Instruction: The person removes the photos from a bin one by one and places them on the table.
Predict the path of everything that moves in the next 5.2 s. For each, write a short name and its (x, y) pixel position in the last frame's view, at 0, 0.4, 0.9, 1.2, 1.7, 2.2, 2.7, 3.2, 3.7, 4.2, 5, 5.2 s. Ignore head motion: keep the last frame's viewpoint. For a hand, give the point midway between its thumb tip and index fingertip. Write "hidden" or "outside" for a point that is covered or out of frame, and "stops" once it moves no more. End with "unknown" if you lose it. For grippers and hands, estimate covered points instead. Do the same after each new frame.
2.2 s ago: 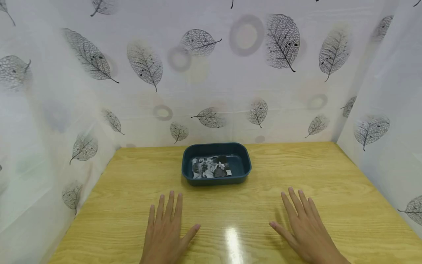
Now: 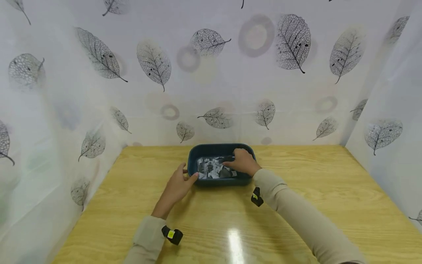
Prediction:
black-and-white photo: (217, 168) (217, 168) (216, 167) (216, 167) (217, 166) (217, 163) (226, 154) (252, 145) (274, 147) (279, 157) (277, 169) (277, 169)
right hand: (228, 162) (223, 168) (223, 170) (225, 164) (229, 163) (232, 156) (240, 146) (267, 140) (290, 143) (295, 153) (291, 169) (292, 169)

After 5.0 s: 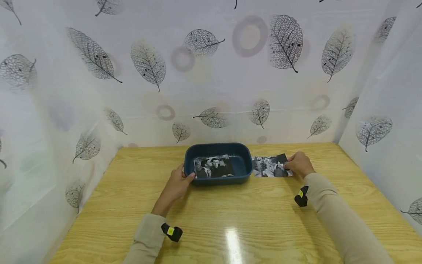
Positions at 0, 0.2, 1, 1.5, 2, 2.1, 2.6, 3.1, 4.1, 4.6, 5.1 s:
right hand: (286, 167) (287, 167) (288, 167) (272, 148) (247, 145) (242, 146) (228, 160) (222, 167) (226, 163) (229, 158) (233, 151)

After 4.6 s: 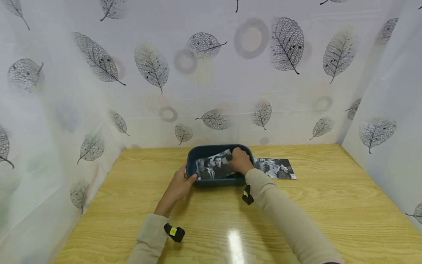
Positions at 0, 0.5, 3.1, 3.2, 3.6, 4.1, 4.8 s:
black-and-white photo: (216, 165) (219, 162) hidden hidden hidden (319, 180) (318, 178)

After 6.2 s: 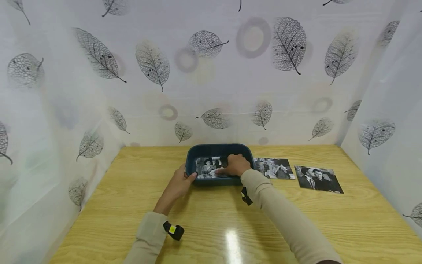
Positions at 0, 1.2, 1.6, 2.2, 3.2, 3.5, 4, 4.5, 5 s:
black-and-white photo: (214, 168) (215, 166) (217, 164) (231, 153) (280, 178) (283, 192) (280, 201) stops
right hand: (221, 171) (224, 168) (232, 160) (243, 147) (299, 177) (302, 191) (297, 199) (297, 200) (293, 187)

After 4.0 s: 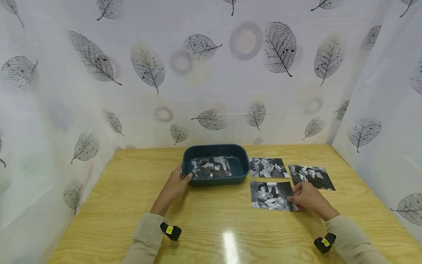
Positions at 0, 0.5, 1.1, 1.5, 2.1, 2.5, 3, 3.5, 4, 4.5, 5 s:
black-and-white photo: (211, 167) (211, 167) (211, 167) (211, 167) (211, 167) (211, 167) (209, 167) (210, 166) (220, 162) (228, 158) (228, 177)
right hand: (291, 197) (290, 197) (287, 185) (266, 157) (227, 161) (221, 168) (221, 167) (224, 165) (234, 158) (244, 154) (248, 176)

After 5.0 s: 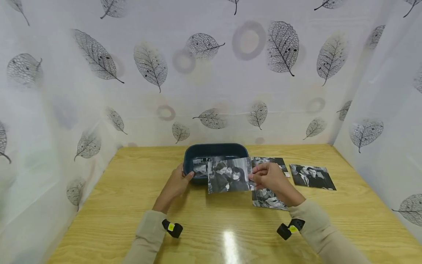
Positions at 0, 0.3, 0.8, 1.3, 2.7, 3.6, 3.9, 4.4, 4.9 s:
black-and-white photo: (230, 175) (227, 194) (226, 202) stops
black-and-white photo: (202, 167) (202, 167) (202, 167) (202, 167) (202, 167) (212, 162) (215, 159) (226, 154) (262, 151)
right hand: (250, 175) (246, 193) (243, 200) (242, 201) (222, 161) (222, 163) (226, 161) (236, 150) (273, 147)

